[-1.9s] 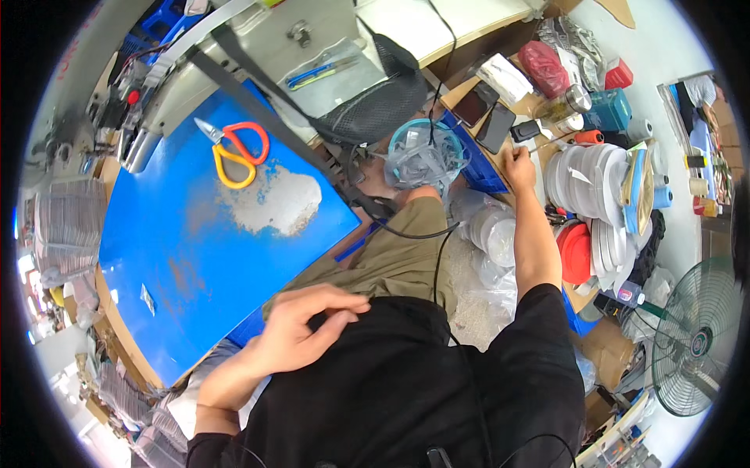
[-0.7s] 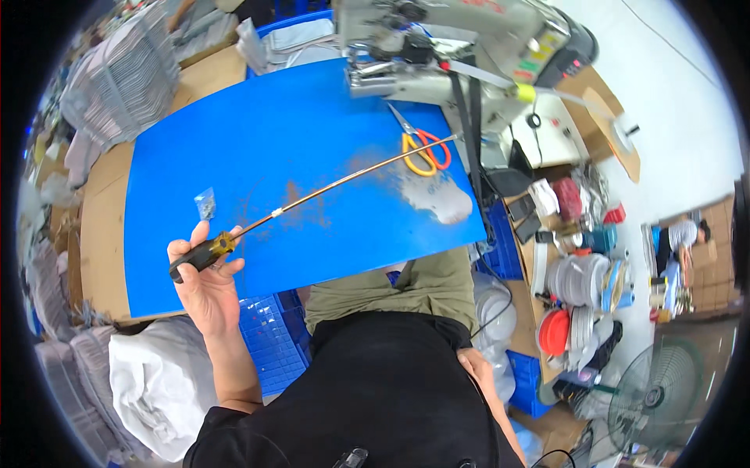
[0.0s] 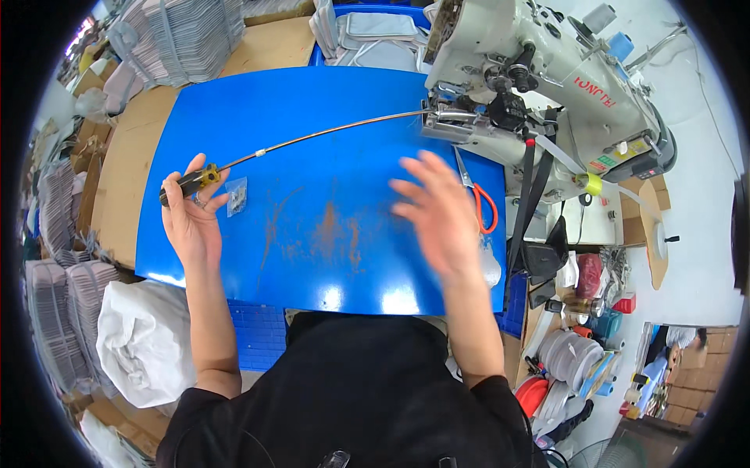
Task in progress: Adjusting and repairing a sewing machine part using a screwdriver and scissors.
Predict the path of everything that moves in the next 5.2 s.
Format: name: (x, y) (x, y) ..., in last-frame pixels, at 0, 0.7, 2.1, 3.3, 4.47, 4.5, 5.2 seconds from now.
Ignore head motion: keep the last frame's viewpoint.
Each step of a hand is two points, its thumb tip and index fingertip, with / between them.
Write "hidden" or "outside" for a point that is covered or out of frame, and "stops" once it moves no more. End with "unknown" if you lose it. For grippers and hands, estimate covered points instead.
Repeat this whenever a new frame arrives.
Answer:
long screwdriver with black and yellow handle: (284, 144) (289, 104) (291, 88) (289, 83) (349, 202) (339, 195) (285, 104)
left hand: (170, 184)/(185, 168) (176, 131)/(187, 127) (168, 105)/(177, 102) (196, 94)/(213, 78) (306, 128)/(305, 116) (273, 132)/(271, 121) (178, 123)/(178, 140)
right hand: (441, 174)/(424, 158) (384, 77)/(365, 79) (385, 73)/(364, 73) (393, 82)/(369, 67) (441, 184)/(405, 195) (438, 174)/(400, 185) (396, 73)/(364, 84)

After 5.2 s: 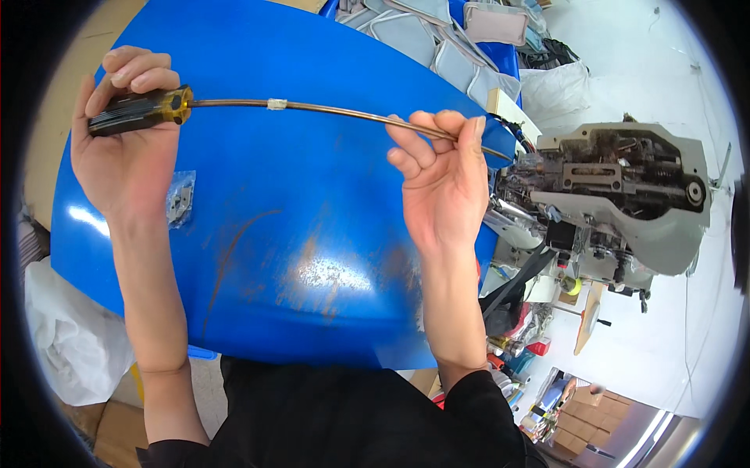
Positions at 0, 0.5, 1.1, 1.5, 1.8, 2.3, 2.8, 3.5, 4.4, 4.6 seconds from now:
long screwdriver with black and yellow handle: (307, 106) (318, 110) (316, 105) (315, 86) (327, 72) (344, 62) (339, 60) (275, 209) (334, 247) (334, 247)
left hand: (100, 82)/(92, 120) (109, 63)/(91, 130) (108, 61)/(96, 124) (113, 33)/(109, 77) (106, 47)/(142, 20) (309, 47)/(332, 32) (358, 72)/(369, 68) (407, 310)/(413, 297) (502, 143)/(500, 133) (512, 135)/(508, 129)
right hand: (488, 126)/(440, 118) (497, 135)/(453, 122) (497, 136)/(452, 124) (490, 140)/(460, 112) (477, 133)/(458, 106) (501, 126)/(468, 108) (510, 132)/(469, 116) (428, 255)/(405, 251) (390, 302)/(404, 281) (389, 298)/(402, 279)

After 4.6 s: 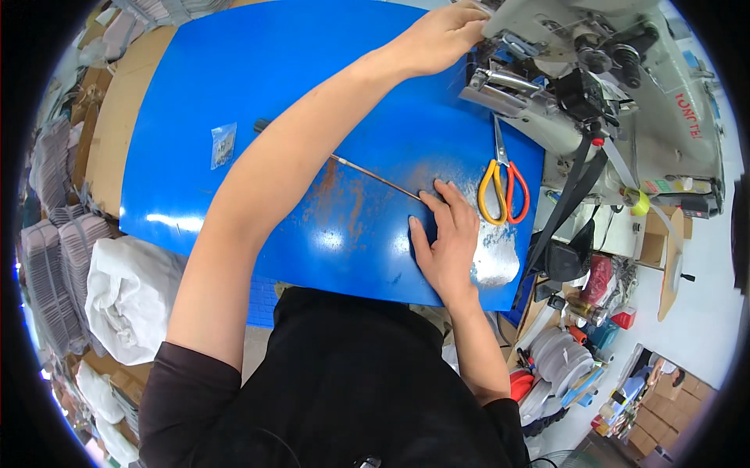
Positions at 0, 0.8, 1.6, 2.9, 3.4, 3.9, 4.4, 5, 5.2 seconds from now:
left hand: (484, 22)/(490, 26) (484, 19)/(485, 39) (481, 52)/(496, 48) (427, 102)/(428, 92) (488, 56)/(491, 45) (480, 49)/(476, 36) (481, 42)/(472, 34) (486, 38)/(480, 56) (482, 41)/(475, 61)
right hand: (421, 222)/(430, 197) (421, 223)/(429, 197) (419, 224)/(428, 198) (422, 220)/(431, 197) (421, 222)/(428, 199) (509, 222)/(536, 197) (729, 192)/(726, 181) (725, 174)/(715, 169) (725, 198)/(717, 188)

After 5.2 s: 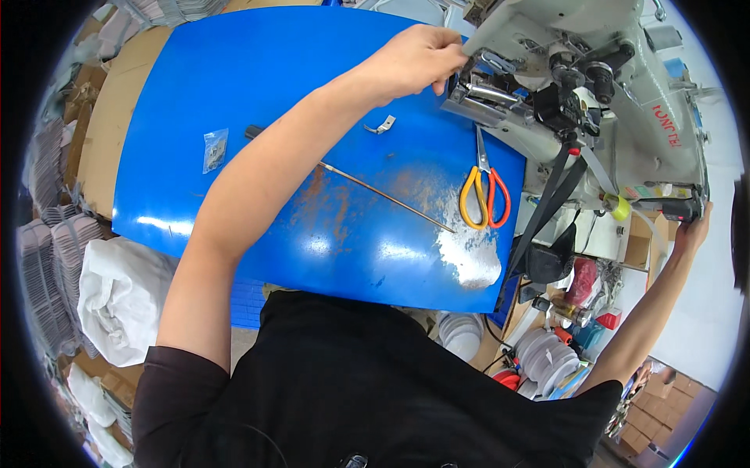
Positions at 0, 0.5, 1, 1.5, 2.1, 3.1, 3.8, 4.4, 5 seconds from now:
small metal inner presser foot: hidden (336, 73) (364, 162) (406, 209) (397, 209) (398, 211) (441, 212) (444, 224) hidden
left hand: (464, 54)/(456, 72) (336, 72)/(326, 83) (353, 164)/(346, 164) (399, 209)/(394, 207) (391, 199)/(384, 210) (391, 210)/(388, 204) (374, 127)/(369, 125) (372, 124)/(367, 122) (420, 161)/(428, 154)
right hand: (709, 200)/(701, 190) (709, 201)/(702, 193) (682, 235)/(683, 231) (406, 216)/(405, 207) (400, 223)/(397, 223) (405, 224)/(395, 233) (438, 221)/(431, 207) (459, 199)/(438, 205) (461, 181)/(443, 168)

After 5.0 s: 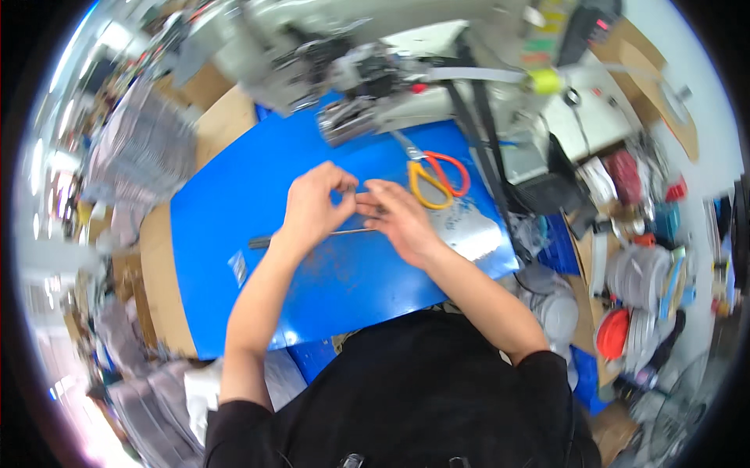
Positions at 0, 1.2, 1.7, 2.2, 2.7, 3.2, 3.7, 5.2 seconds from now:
left hand: (349, 194)/(350, 185) (346, 255)/(349, 247) (348, 249)/(342, 228) (340, 247)/(333, 221) (346, 248)/(340, 237) (353, 246)/(350, 238) (343, 243)/(346, 244) (249, 270)/(235, 266)
right hand: (383, 185)/(370, 186) (568, 126)/(573, 123) (572, 127)/(579, 124) (584, 148)/(602, 142) (627, 163)/(625, 153) (628, 152)/(622, 138) (613, 130)/(600, 119) (320, 277)/(309, 267)

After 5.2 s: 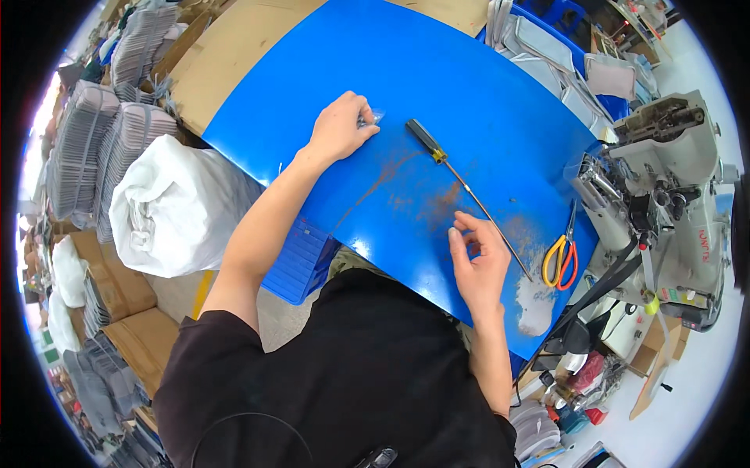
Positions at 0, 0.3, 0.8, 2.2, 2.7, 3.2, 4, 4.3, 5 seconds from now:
scissors with red and yellow handles: (564, 250) (564, 250) (563, 256) (527, 270) (568, 260) stops
small clear plastic bag: (369, 119) (403, 148) (545, 212) (558, 222) (542, 213) (538, 186) (531, 156) stops
silver presser foot: hidden hidden hidden hidden hidden (523, 210) (519, 211) (540, 233) (539, 249)
small silver presser foot: hidden hidden hidden hidden hidden (511, 229) (511, 235) (527, 239) (540, 234)
left hand: (377, 128)/(367, 109) (400, 151)/(395, 136) (512, 204)/(519, 206) (524, 226)/(530, 221) (504, 201)/(518, 193) (504, 160)/(503, 156) (503, 230)/(516, 228) (521, 240)/(536, 232) (533, 242)/(544, 232)
right hand: (462, 232)/(466, 217) (464, 223)/(479, 197) (554, 282)/(581, 259) (508, 280)/(530, 263) (556, 276)/(573, 263) (553, 278)/(568, 267) (528, 228)/(531, 227) (539, 242)/(546, 230) (526, 247)/(542, 245)

